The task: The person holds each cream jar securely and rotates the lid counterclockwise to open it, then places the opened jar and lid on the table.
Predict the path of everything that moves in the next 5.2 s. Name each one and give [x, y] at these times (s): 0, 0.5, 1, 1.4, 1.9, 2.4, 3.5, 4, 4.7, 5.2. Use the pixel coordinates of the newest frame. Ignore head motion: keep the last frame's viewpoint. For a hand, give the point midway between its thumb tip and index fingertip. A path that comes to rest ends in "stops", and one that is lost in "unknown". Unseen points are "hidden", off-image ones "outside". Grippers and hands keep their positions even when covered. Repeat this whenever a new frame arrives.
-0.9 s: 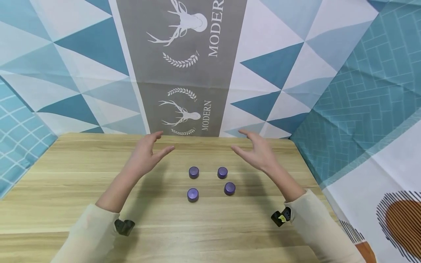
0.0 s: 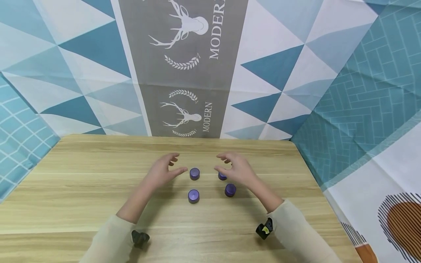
left hand: [178, 162] [183, 170] [186, 173] [186, 175] [188, 176] [189, 177] [190, 176] [193, 176] [197, 173] [197, 175]
right hand: [212, 163] [204, 170] [199, 173] [196, 174] [193, 175] [193, 175] [190, 173] [193, 175] [195, 169] [197, 171]

